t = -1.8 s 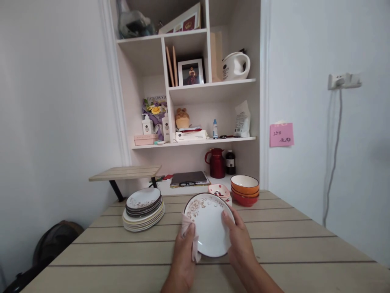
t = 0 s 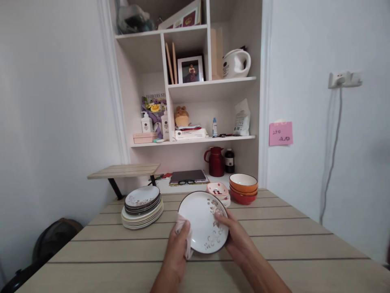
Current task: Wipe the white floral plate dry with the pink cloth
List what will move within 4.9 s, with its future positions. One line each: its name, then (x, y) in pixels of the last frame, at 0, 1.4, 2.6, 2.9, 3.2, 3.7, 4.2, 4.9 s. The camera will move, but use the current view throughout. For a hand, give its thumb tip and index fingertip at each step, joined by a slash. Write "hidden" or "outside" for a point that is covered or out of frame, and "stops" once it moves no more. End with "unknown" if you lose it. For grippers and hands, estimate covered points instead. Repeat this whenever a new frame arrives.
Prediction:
white floral plate with dark rim: (204, 222) (200, 228) (209, 242) (208, 241) (205, 236) (202, 223) (205, 237) (205, 220)
pink cloth: (183, 230) (175, 224) (184, 227) (182, 226) (179, 225) (180, 229) (179, 225) (187, 233)
right hand: (214, 213)/(213, 204) (212, 217)/(210, 206) (215, 216)/(213, 205) (214, 217)/(210, 210) (215, 214)/(213, 206) (214, 214)/(216, 204) (213, 223)/(212, 208) (215, 218)/(219, 205)

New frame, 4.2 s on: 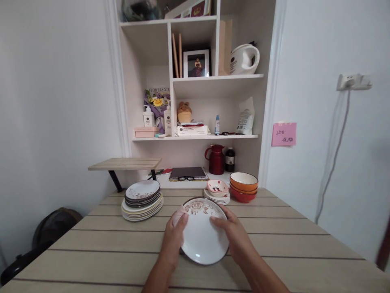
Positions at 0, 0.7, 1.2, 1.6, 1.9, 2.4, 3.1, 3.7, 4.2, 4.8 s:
white floral plate with dark rim: (204, 231) (205, 214) (207, 230) (203, 227) (205, 227) (205, 223) (211, 232) (210, 229) (213, 213) (206, 220)
pink cloth: (179, 218) (186, 227) (179, 223) (179, 220) (179, 221) (179, 218) (188, 219) (184, 218) (196, 230) (178, 219)
left hand: (190, 214)/(191, 209) (193, 216)/(195, 215) (191, 216)/(193, 217) (187, 212)/(190, 207) (188, 213)/(190, 208) (186, 213)/(179, 206) (197, 219)/(192, 215) (193, 214)/(192, 210) (201, 220)/(201, 215) (188, 214)/(187, 218)
right hand: (213, 218)/(212, 204) (215, 213)/(219, 201) (215, 213)/(210, 201) (214, 210)/(212, 203) (216, 211)/(215, 205) (215, 209)/(215, 198) (217, 213)/(216, 215) (220, 208)/(218, 203) (227, 204)/(228, 197) (217, 211)/(210, 208)

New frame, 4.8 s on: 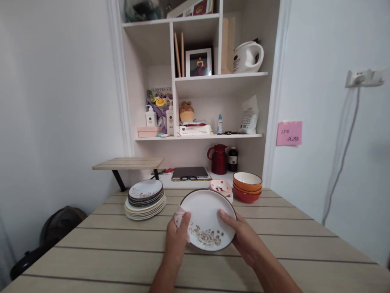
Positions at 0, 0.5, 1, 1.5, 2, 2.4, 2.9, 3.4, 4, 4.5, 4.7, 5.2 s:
white floral plate with dark rim: (208, 220) (207, 217) (206, 221) (211, 229) (211, 226) (210, 216) (210, 228) (210, 218) (213, 219) (205, 232) (205, 229) (200, 244)
pink cloth: (180, 219) (185, 225) (180, 216) (184, 218) (187, 222) (191, 227) (182, 216) (190, 224) (179, 212) (203, 228) stops
left hand: (190, 214)/(189, 218) (192, 214)/(193, 207) (190, 214)/(183, 204) (194, 215)/(192, 207) (195, 216)/(196, 209) (198, 217)/(199, 211) (194, 216)/(190, 208) (196, 215)/(199, 211) (187, 213)/(180, 209) (209, 240)/(200, 209) (206, 237)/(203, 218) (200, 233)/(208, 223)
right hand: (219, 211)/(212, 208) (218, 209)/(215, 208) (217, 211)/(217, 199) (221, 208)/(218, 202) (222, 209)/(223, 203) (224, 207)/(227, 201) (219, 211)/(213, 204) (223, 209)/(219, 207) (227, 211)/(219, 212) (215, 215)/(205, 217) (217, 215)/(205, 218) (209, 216)/(201, 220)

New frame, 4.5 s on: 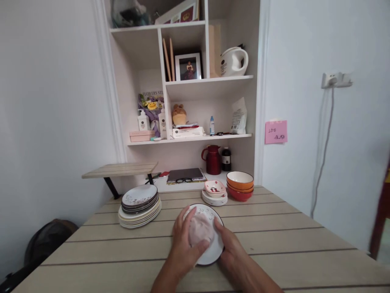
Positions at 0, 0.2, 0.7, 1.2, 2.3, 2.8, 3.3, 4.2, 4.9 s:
white floral plate with dark rim: (202, 234) (202, 232) (197, 247) (207, 227) (204, 230) (194, 241) (204, 223) (193, 253) (198, 242)
pink cloth: (200, 230) (202, 229) (201, 229) (203, 226) (203, 230) (195, 219) (211, 229) (187, 227) (194, 216)
left hand: (206, 243)/(196, 212) (203, 239)/(199, 220) (197, 235)/(204, 225) (204, 243)/(209, 234) (206, 241)/(216, 232) (192, 230)/(198, 216) (215, 246)/(226, 251) (187, 222)/(192, 217) (192, 227)/(196, 215)
right hand: (211, 216)/(202, 220) (213, 216)/(202, 220) (205, 218)/(197, 222) (219, 210)/(206, 216) (216, 211)/(201, 217) (206, 216)/(196, 222) (220, 205)/(204, 212) (201, 222)/(193, 227) (207, 214)/(198, 216)

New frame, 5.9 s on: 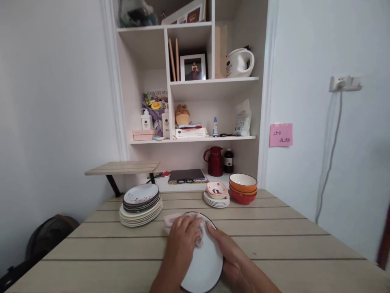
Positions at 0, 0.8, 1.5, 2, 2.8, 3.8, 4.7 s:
white floral plate with dark rim: (198, 252) (198, 249) (210, 224) (210, 224) (203, 237) (208, 235) (211, 224)
pink cloth: (188, 225) (197, 229) (209, 232) (186, 222) (168, 221) (182, 221) (186, 231)
left hand: (196, 234)/(203, 223) (206, 242)/(217, 239) (217, 248)/(227, 246) (193, 231)/(201, 225) (170, 215)/(166, 214) (182, 217)/(178, 210) (194, 222)/(194, 216)
right hand: (205, 222)/(197, 226) (208, 218)/(200, 224) (221, 211)/(210, 216) (224, 210)/(213, 214) (213, 217)/(208, 216) (216, 215)/(215, 211) (224, 212)/(221, 210)

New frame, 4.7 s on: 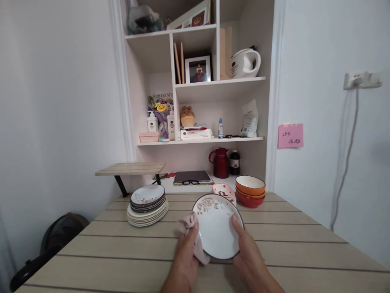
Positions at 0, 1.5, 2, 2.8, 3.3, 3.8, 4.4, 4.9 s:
white floral plate with dark rim: (218, 226) (215, 218) (217, 234) (208, 225) (216, 240) (219, 227) (209, 244) (216, 235)
pink cloth: (193, 233) (195, 234) (188, 227) (182, 226) (189, 230) (193, 232) (186, 225) (194, 228)
left hand: (200, 223)/(200, 218) (202, 224)/(196, 216) (201, 227)/(194, 218) (195, 223)/(188, 216) (202, 230)/(196, 218) (201, 224)/(198, 216) (195, 227)/(189, 214) (203, 227)/(197, 222)
right hand: (231, 214)/(228, 213) (228, 216)/(222, 208) (224, 221)/(221, 214) (222, 225)/(219, 213) (223, 229)/(223, 229) (232, 220)/(228, 215) (220, 230)/(214, 220) (227, 224)/(217, 227)

